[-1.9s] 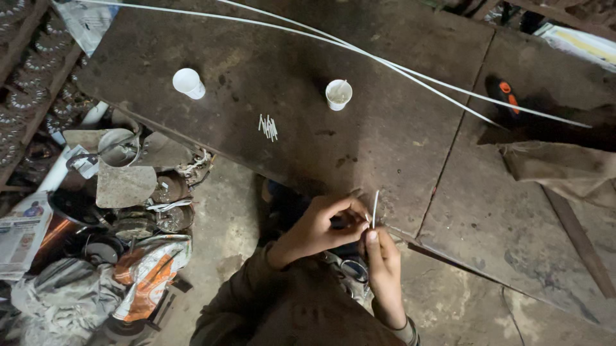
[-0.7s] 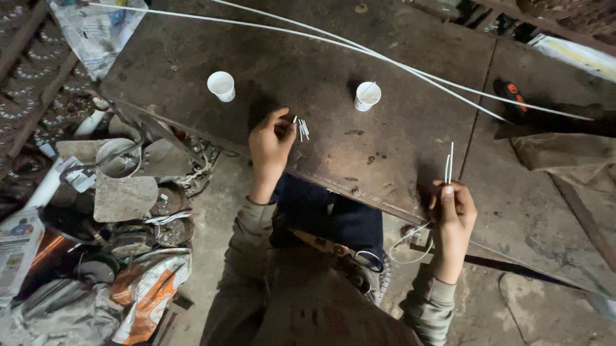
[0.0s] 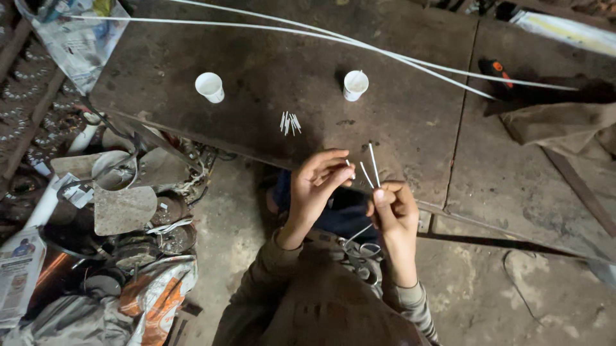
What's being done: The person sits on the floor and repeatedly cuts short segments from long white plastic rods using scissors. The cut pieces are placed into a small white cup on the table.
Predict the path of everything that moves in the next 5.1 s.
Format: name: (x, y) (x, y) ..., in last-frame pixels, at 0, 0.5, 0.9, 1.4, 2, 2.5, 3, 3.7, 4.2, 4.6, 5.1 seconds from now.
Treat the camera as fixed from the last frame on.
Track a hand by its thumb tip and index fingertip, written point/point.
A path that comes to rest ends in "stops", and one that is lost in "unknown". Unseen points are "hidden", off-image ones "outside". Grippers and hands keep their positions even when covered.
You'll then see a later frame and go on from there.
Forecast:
thin white plastic rod: (364, 231) (364, 230) (370, 227) (362, 186) (363, 189) (432, 168) (487, 133) (487, 130) (464, 126) (442, 138) (435, 140)
large metal scissors: (358, 250) (358, 250) (358, 250) (358, 250) (358, 250) (358, 250) (376, 252) (403, 234) (378, 192) (352, 209) (346, 180)
short thin white rod piece: (349, 166) (358, 166) (356, 162) (351, 159) (359, 167) (378, 119) (377, 114) (373, 116) (355, 129) (341, 135) (333, 145)
left hand: (344, 172)/(345, 156) (353, 173)/(355, 159) (352, 168)/(353, 153) (346, 166)/(347, 151) (353, 174)/(357, 160) (375, 123)/(372, 109) (374, 115)/(369, 104) (367, 121)/(362, 110) (348, 136)/(345, 127) (336, 140)/(332, 132) (327, 149)/(322, 143)
right hand: (379, 192)/(377, 193) (374, 191)/(374, 193) (374, 193)/(375, 194) (371, 200)/(371, 197) (377, 204)/(375, 200) (424, 193)/(438, 178) (382, 263)/(383, 247) (401, 277)/(386, 255) (375, 225)/(361, 213) (355, 247)/(345, 235) (328, 211)/(331, 200)

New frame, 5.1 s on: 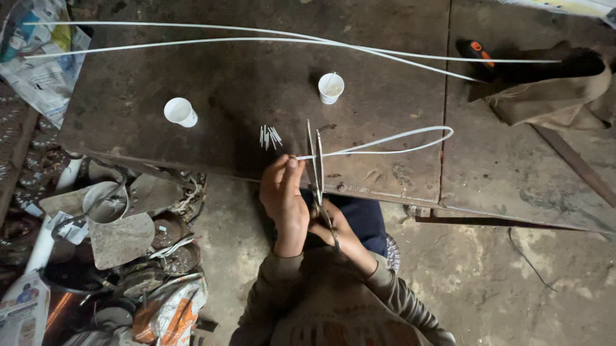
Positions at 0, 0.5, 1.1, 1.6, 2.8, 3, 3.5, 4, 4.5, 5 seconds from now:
thin white plastic rod: (409, 133) (417, 134) (424, 135) (436, 176) (431, 170) (431, 170) (433, 173) (491, 147) (483, 153) (485, 153)
large metal scissors: (319, 192) (318, 192) (317, 193) (314, 196) (336, 247) (346, 244) stops
small white cup: (330, 87) (330, 87) (330, 87) (330, 87) (330, 87) (330, 87) (330, 87) (330, 87) (368, 82) (366, 84)
short thin white rod piece: (297, 159) (306, 164) (309, 163) (307, 156) (258, 129) (259, 130) (259, 125) (261, 118) stops
left hand: (290, 165)/(285, 158) (300, 170)/(296, 164) (302, 168)/(298, 163) (299, 162)/(293, 156) (257, 126)/(253, 120) (257, 123)/(254, 119) (256, 120)/(255, 115) (347, 94)/(329, 47) (370, 96)/(372, 68) (370, 100)/(366, 88)
right hand: (307, 225)/(309, 213) (308, 222)/(307, 209) (309, 219)/(307, 211) (307, 224)/(309, 222) (360, 269)/(340, 245) (354, 240)/(356, 227) (404, 207)/(418, 181) (485, 170)/(491, 155) (462, 148)/(482, 148) (463, 145)/(485, 146)

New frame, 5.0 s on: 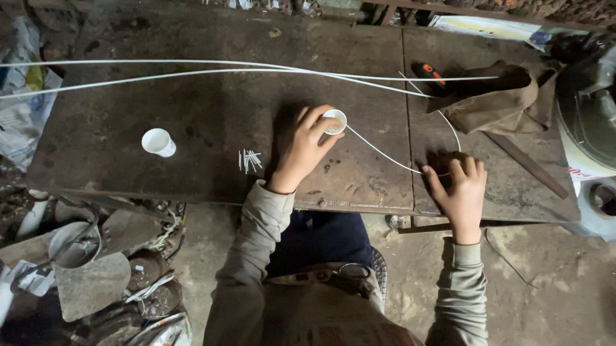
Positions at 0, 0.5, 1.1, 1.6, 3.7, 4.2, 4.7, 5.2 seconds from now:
pair of long white plastic rods: (260, 67) (260, 67) (260, 67) (260, 67) (261, 160) (333, 232) (331, 243) (333, 232)
small white cup: (334, 122) (333, 121) (382, 39) (381, 41) (377, 47) stops
left hand: (340, 135)/(335, 125) (333, 132)/(333, 96) (322, 122)/(319, 96) (327, 119)/(330, 102) outside outside outside (192, 338)/outside
right hand: (427, 167)/(446, 166) (336, 142)/(336, 102) (375, 47)/(391, 23) (373, 48)/(395, 25) (543, 187)/(569, 146) (275, 334)/(270, 328) (292, 313)/(289, 308) (294, 307)/(291, 304)

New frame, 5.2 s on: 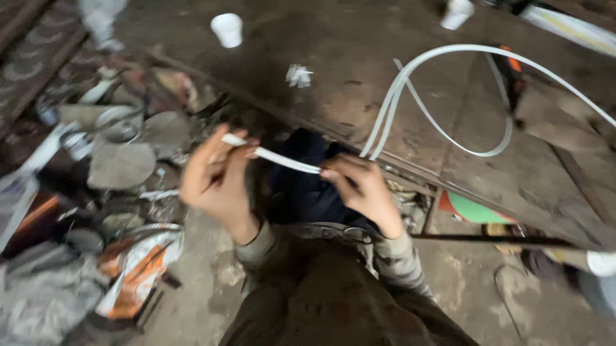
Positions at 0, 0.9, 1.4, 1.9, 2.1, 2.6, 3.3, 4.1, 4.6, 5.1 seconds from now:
pair of long white plastic rods: (377, 135) (368, 135) (422, 148) (443, 233) (418, 263) (397, 243) (393, 236) (457, 239) (527, 206) (482, 133)
left hand: (242, 145)/(220, 127) (215, 120)/(195, 112) (222, 107)/(202, 97) (285, 108)/(269, 89) (416, 159)/(415, 132) (406, 156)/(409, 134) (396, 160)/(398, 138) (402, 164)/(404, 145) (392, 158)/(384, 135) (346, 126)/(347, 120)

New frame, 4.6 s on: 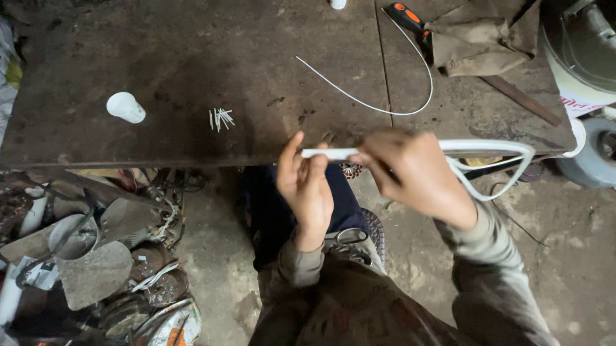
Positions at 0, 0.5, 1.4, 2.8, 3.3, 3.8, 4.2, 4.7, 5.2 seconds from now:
pair of long white plastic rods: (462, 152) (400, 83) (365, 90) (353, 87) stops
large metal scissors: (339, 239) (339, 239) (339, 230) (260, 172) stops
left hand: (320, 159)/(301, 139) (266, 139)/(264, 131) (236, 151)/(234, 145) (228, 152)/(228, 147) (231, 150)/(228, 146) stops
right hand: (362, 158)/(373, 159) (333, 171)/(337, 160) (366, 242)/(357, 229) (260, 206)/(251, 184) (258, 201)/(251, 177) (258, 200)/(251, 178) (260, 203)/(258, 190) (268, 206)/(265, 202) (261, 202)/(258, 187)

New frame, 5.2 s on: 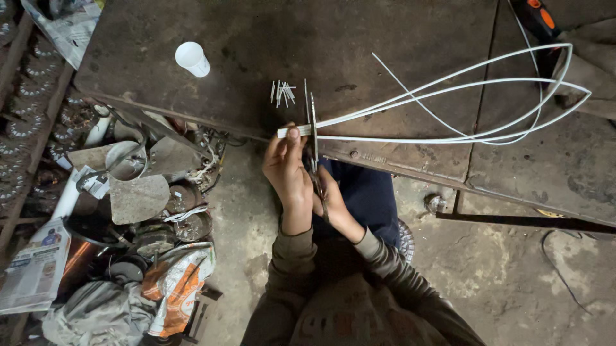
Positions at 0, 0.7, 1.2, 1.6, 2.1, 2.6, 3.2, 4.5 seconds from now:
pair of long white plastic rods: (460, 101) (442, 112) (442, 112) (442, 112) (442, 112) (442, 112) (453, 109) (474, 131)
large metal scissors: (314, 161) (317, 165) (327, 197) (314, 262) (319, 251) (322, 247) (343, 257) (343, 257)
bunch of short white rod pieces: hidden (294, 133) (263, 130) (129, 57) (149, 43) (170, 59) stops
left hand: (292, 134)/(290, 126) (292, 136)/(290, 129) (262, 134)/(256, 126) (140, 62)/(135, 62) (157, 48)/(149, 45) (144, 50)/(138, 37) (311, 170)/(308, 153) (310, 155)/(301, 144)
right hand: (305, 188)/(306, 171) (307, 195)/(309, 194) (327, 218)/(340, 221) (345, 279)/(338, 270) (349, 265)/(343, 255) (355, 267)/(341, 247) (366, 162)/(362, 153) (342, 167)/(332, 144)

